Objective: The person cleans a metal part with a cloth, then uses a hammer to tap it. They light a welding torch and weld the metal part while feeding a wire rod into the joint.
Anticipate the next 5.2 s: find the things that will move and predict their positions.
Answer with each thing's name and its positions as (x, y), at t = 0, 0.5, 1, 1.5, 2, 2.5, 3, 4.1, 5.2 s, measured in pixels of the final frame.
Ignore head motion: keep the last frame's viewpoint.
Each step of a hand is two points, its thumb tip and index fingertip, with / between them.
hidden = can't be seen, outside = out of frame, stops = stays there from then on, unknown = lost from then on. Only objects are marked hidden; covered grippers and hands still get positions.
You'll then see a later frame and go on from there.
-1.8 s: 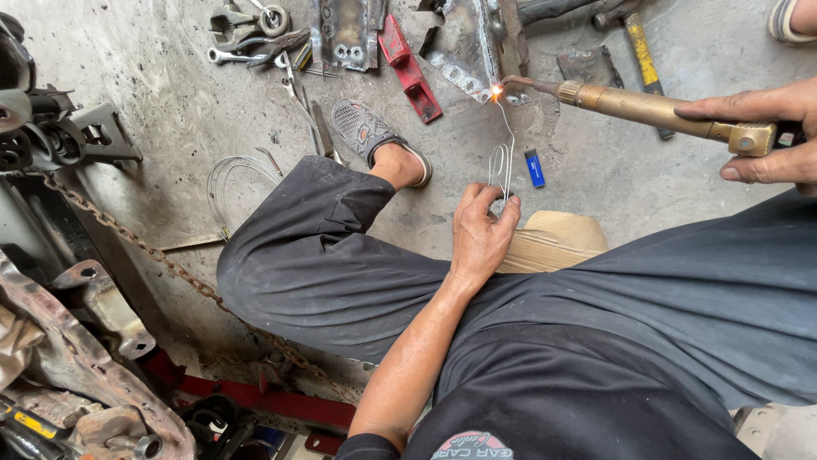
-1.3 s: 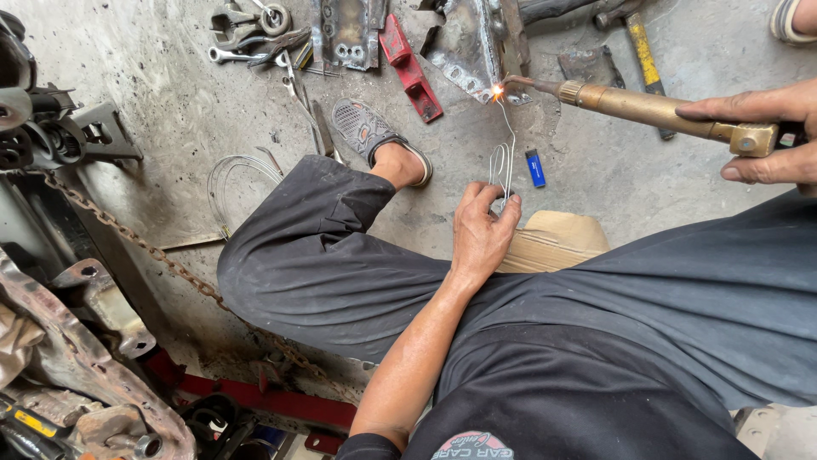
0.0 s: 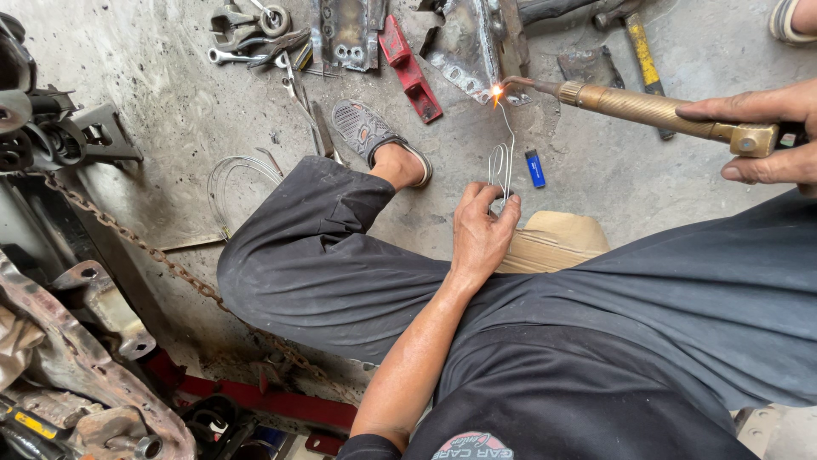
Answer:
right hand: (723, 176)/(685, 119) (720, 177)/(687, 120) (725, 174)/(687, 117) (708, 178)/(684, 117) (706, 173)/(689, 121) (703, 173)/(686, 122) (704, 174)/(686, 123) (708, 174)/(690, 123) (712, 175)/(693, 124)

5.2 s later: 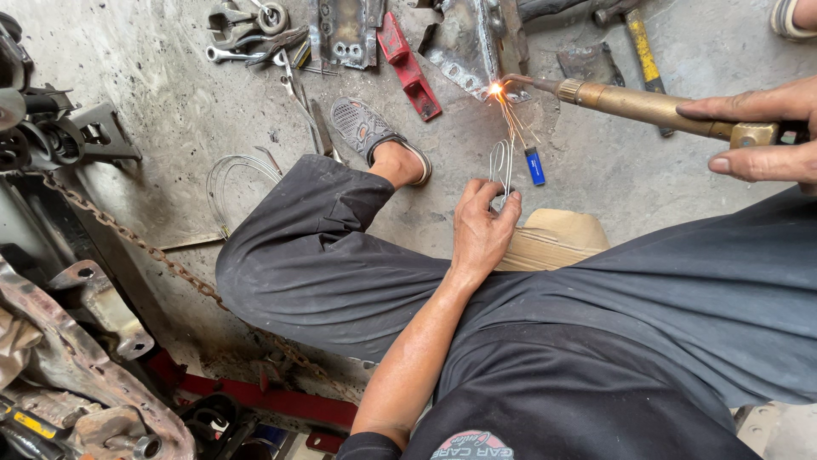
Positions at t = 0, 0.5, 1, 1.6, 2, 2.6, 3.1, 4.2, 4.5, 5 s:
brass welding torch: (645, 107) (646, 109) (646, 109) (646, 109) (644, 106) (644, 108) outside (635, 60) stops
folded filler wire rod: (508, 158) (507, 158) (507, 158) (507, 157) (509, 158) (514, 161) (474, 133) (488, 121) stops
left hand: (517, 196)/(508, 189) (517, 196)/(508, 190) (517, 196)/(507, 189) (517, 195)/(507, 190) (518, 197)/(508, 188) (522, 199)/(513, 191) (480, 174)/(486, 162) (496, 165)/(482, 149) stops
right hand: (713, 172)/(694, 121) (713, 173)/(692, 120) (712, 171)/(688, 118) (711, 172)/(685, 118) (710, 170)/(694, 119) (710, 168)/(684, 112) (744, 91)/(740, 9) (692, 121)/(680, 67) (691, 123)/(678, 74) (691, 120)/(681, 67)

